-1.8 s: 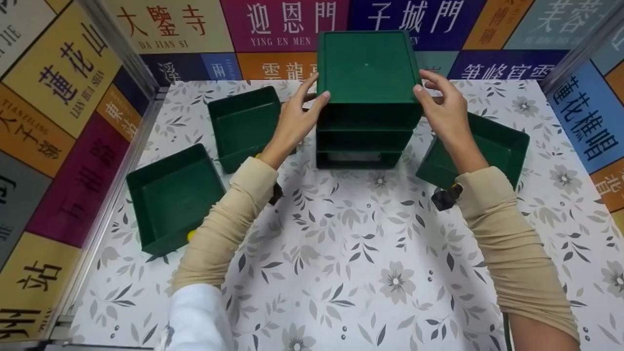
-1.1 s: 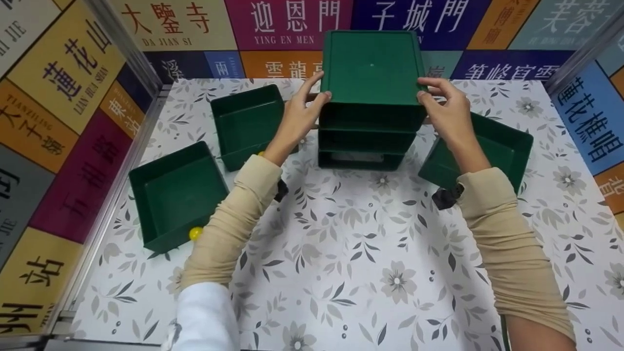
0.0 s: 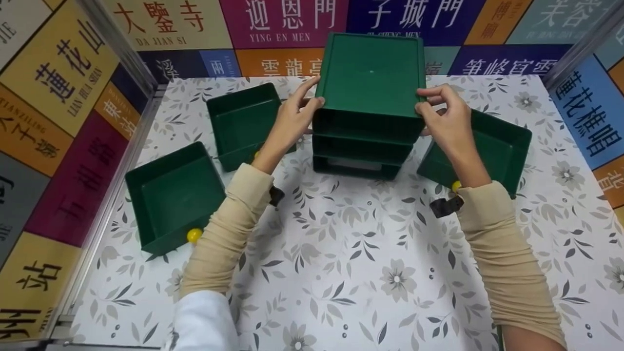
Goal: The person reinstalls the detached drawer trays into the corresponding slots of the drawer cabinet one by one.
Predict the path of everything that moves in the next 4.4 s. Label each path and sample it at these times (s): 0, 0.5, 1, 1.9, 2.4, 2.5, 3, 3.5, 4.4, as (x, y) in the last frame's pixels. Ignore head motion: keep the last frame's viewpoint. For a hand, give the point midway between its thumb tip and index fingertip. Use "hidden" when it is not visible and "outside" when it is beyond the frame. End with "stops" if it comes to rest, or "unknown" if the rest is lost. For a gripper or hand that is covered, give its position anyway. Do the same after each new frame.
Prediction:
left hand: (326, 83) (326, 85) (315, 110) (203, 146) (144, 169) (138, 175) (138, 194) stops

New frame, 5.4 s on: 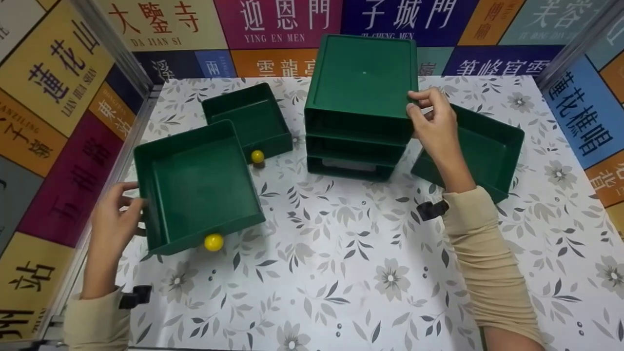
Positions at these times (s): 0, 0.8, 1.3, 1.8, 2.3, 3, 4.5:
green drawer with yellow knob: (198, 188) (265, 184) (303, 180) (327, 177) (348, 179) (354, 175) (357, 158)
left hand: (150, 184) (215, 171) (251, 163) (275, 159) (297, 157) (308, 152) (313, 121)

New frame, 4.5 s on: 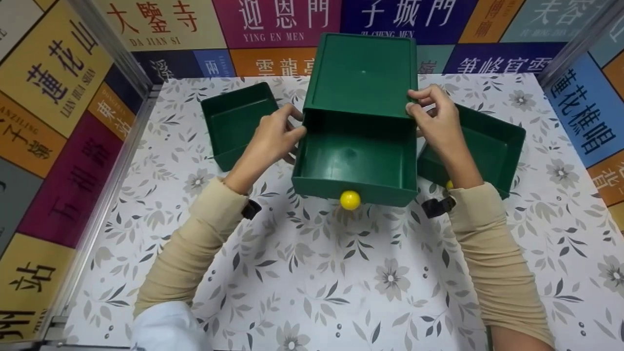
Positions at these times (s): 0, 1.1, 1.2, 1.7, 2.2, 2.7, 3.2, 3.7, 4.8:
green drawer with yellow knob: (356, 158) (362, 155) (363, 155) (361, 152) (361, 147) (363, 143) (364, 135) (366, 134) (359, 130)
left hand: (312, 121) (362, 161) (364, 167) (365, 167) (365, 154) (367, 139) (369, 123) (368, 124) (366, 134)

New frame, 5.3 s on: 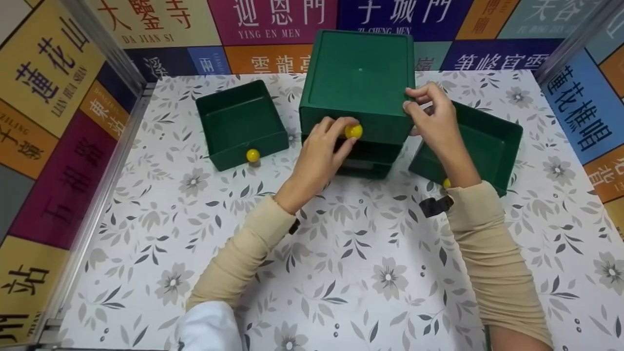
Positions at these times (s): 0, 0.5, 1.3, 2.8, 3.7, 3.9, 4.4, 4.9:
green drawer with yellow knob: (242, 125) (242, 125) (242, 125) (242, 125) (242, 124) (240, 124) (243, 130) (245, 148)
left hand: (363, 127) (363, 127) (358, 127) (209, 124) (210, 130) (209, 130) (205, 135) (201, 150)

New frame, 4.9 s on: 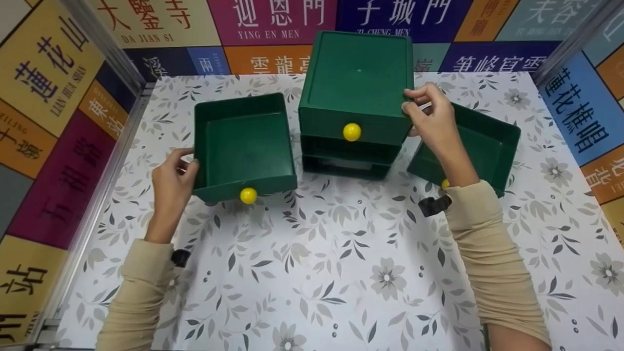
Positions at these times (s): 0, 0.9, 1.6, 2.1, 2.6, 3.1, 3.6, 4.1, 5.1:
green drawer with yellow knob: (245, 148) (246, 182) (266, 196) (291, 197) (309, 195) (331, 194) (347, 197) (348, 189) (348, 174)
left hand: (200, 150) (196, 184) (217, 195) (244, 193) (262, 191) (284, 190) (299, 188) (303, 176) (307, 146)

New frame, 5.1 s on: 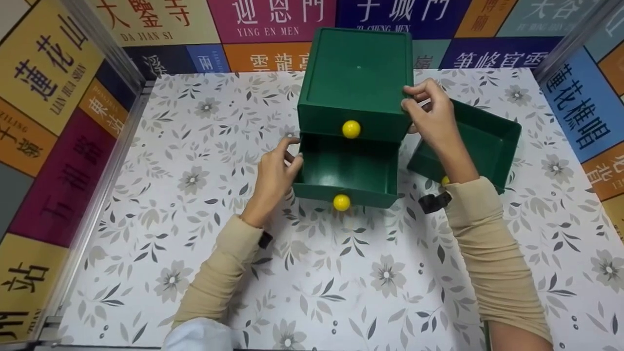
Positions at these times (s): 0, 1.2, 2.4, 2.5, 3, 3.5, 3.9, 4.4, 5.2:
green drawer with yellow knob: (347, 172) (350, 168) (350, 164) (350, 163) (351, 158) (351, 157) (349, 157) (349, 156) (350, 152)
left hand: (306, 143) (345, 181) (346, 163) (346, 161) (347, 150) (348, 155) (352, 165) (351, 160) (351, 152)

